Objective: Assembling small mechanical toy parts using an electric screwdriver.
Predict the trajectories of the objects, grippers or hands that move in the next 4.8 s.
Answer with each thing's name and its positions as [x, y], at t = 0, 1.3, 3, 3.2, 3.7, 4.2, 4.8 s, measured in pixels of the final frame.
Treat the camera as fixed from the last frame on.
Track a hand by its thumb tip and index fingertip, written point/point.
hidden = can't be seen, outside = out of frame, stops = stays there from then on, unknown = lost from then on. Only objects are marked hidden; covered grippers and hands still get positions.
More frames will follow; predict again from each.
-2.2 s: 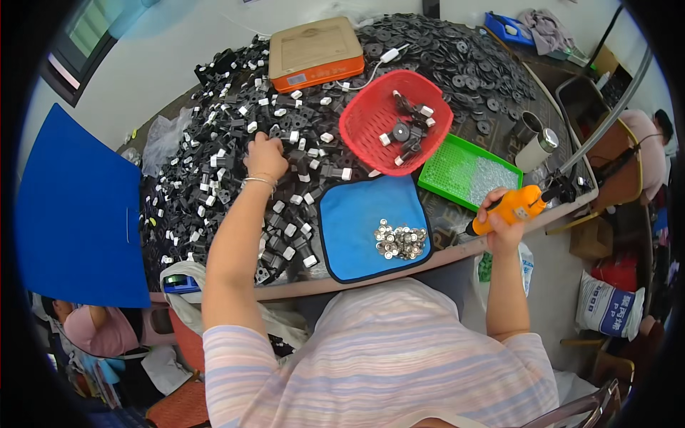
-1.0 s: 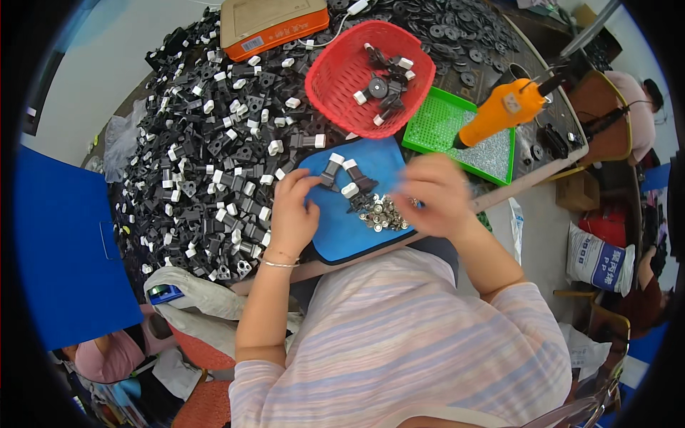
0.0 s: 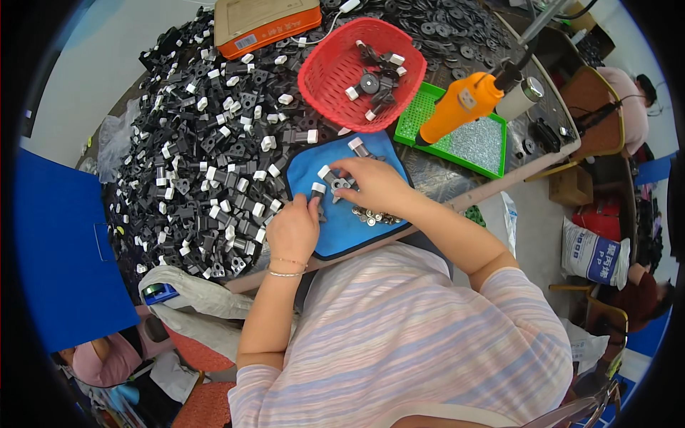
black bracket with white tip: [317, 200] [315, 172] stops
black bracket with white tip: [336, 182] [332, 163] stops
black bracket with white tip: hidden hidden hidden hidden hidden [263, 200] [345, 172]
left hand: [317, 200]/[303, 207] [274, 196]/[255, 180] [309, 213]/[308, 208] [309, 214]/[307, 212] [274, 209]/[267, 204] [266, 202]/[263, 193] [337, 175]/[339, 165]
right hand: [338, 196]/[334, 167] [374, 161]/[372, 142] [348, 195]/[337, 185] [349, 221]/[342, 205] [360, 224]/[355, 206] [354, 191]/[347, 181] [375, 202]/[373, 196]

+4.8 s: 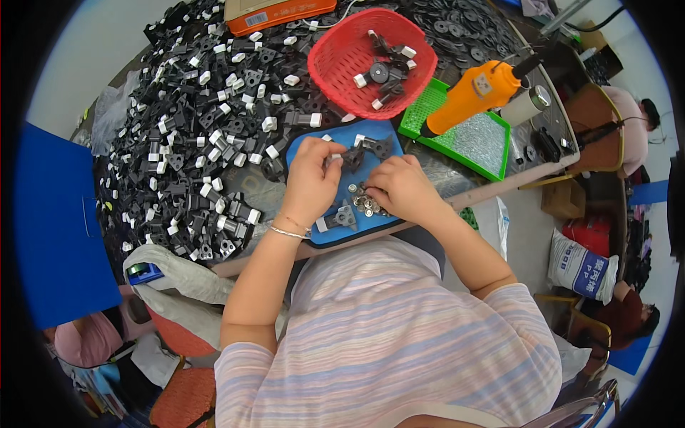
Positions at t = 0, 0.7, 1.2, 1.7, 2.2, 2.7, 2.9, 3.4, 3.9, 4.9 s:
black bracket with white tip: [347, 159] [356, 165] [361, 169] [360, 168] [358, 173] stops
left hand: [339, 162]/[341, 152] [354, 179]/[351, 167] [356, 184]/[351, 170] [355, 184]/[351, 175] stops
right hand: [374, 194]/[373, 187] [393, 179]/[389, 173] [386, 184]/[384, 178] [378, 174]/[380, 168] [367, 168]/[368, 162] [368, 170]/[363, 158] [368, 169]/[365, 157] [384, 142]/[388, 132] [385, 142]/[391, 131] [392, 176]/[390, 171]

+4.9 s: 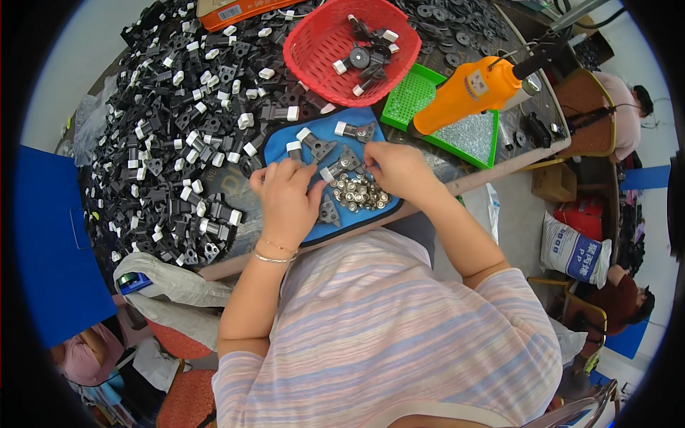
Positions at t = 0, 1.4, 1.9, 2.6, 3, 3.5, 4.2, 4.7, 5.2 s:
black bracket with white tip: [294, 152] [294, 152] [294, 152] [294, 152] [292, 164] [286, 165] stops
left hand: [321, 185]/[316, 170] [283, 205]/[274, 197] [282, 208]/[275, 203] [282, 210]/[278, 210] [283, 210]/[280, 210] unknown
right hand: [376, 167]/[373, 162] [324, 140]/[328, 126] [333, 165]/[334, 153] [327, 184]/[329, 177] [305, 159]/[309, 146] [308, 161]/[310, 148] [344, 197]/[336, 187] [307, 195]/[306, 176] [306, 191]/[304, 173]

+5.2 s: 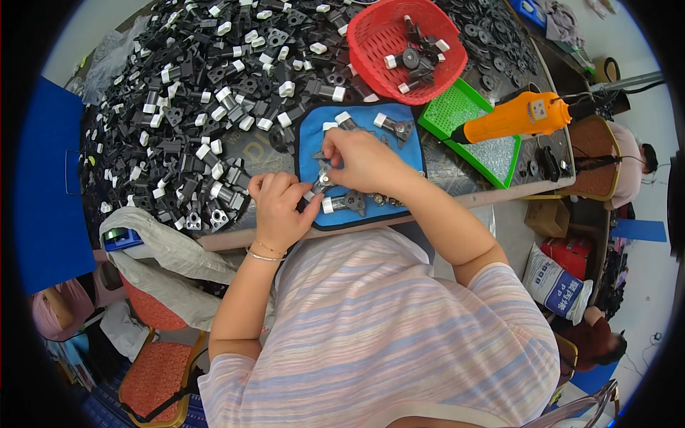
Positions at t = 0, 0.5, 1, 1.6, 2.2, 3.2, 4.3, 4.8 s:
black plastic disc: [281, 138] [281, 138] [281, 138] [281, 138] [281, 138] [281, 138] [269, 143] [300, 176]
left hand: [319, 198]/[309, 190] [319, 199]/[308, 190] [314, 199]/[302, 188] [329, 218]/[319, 205] [327, 216]/[320, 205] [328, 216]/[319, 205] [270, 154]/[269, 120] [300, 190]/[302, 149]
right hand: [333, 174]/[335, 156] [327, 178]/[333, 159] [371, 196]/[368, 187] [355, 200]/[361, 185] [351, 203]/[353, 182] [387, 189]/[389, 175] [419, 182]/[429, 191] [426, 174]/[432, 182]

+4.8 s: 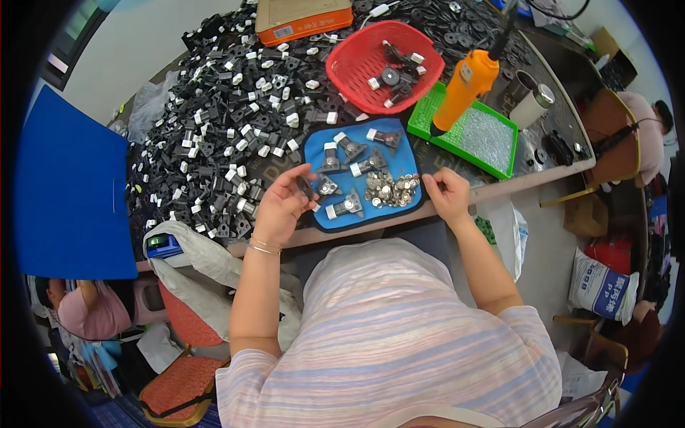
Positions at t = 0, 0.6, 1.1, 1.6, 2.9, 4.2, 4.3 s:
orange electric screwdriver: [464, 90] [464, 90] [464, 90] [464, 90] [429, 107] [331, 127] [331, 127]
black plastic disc: [305, 187] [320, 189] [322, 190] stops
left hand: [308, 200]/[308, 167] [337, 201]/[314, 173] [330, 202]/[314, 178] [333, 201]/[319, 181] [348, 190]/[342, 184] [339, 202]/[324, 187] [339, 202]/[324, 187]
right hand: [423, 178]/[432, 184] [422, 175]/[432, 182] [422, 173]/[432, 182] [433, 176]/[444, 174] [408, 112]/[395, 91] [294, 161]/[297, 137] [293, 162]/[296, 137]

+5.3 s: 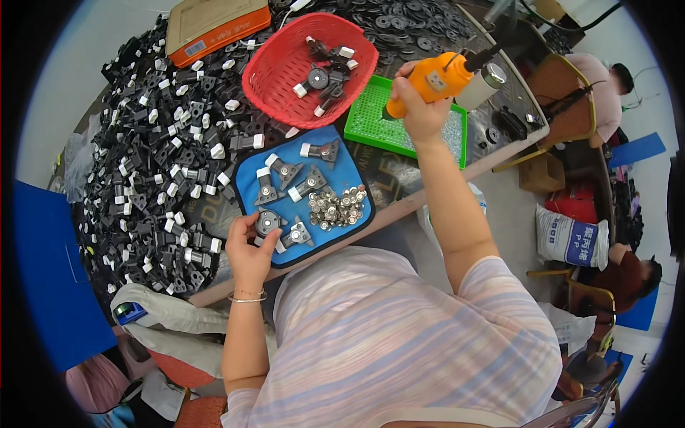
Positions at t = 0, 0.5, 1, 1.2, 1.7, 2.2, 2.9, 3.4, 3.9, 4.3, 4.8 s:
orange electric screwdriver: [430, 82] [423, 79] [424, 78] [426, 78] [450, 79] [460, 121] [449, 144] [444, 151] [439, 155] [453, 155] [460, 152]
black plastic disc: hidden hidden hidden hidden hidden hidden hidden hidden hidden [234, 178] [235, 247]
right hand: [395, 80]/[410, 68] [389, 75]/[399, 65] [391, 73]/[401, 65] [392, 73]/[402, 65] [419, 70]/[428, 63] [444, 122]/[436, 103] [414, 153]/[419, 132] [410, 159]/[419, 138] [407, 169]/[417, 146] [421, 166]/[430, 146] [434, 168]/[436, 145]

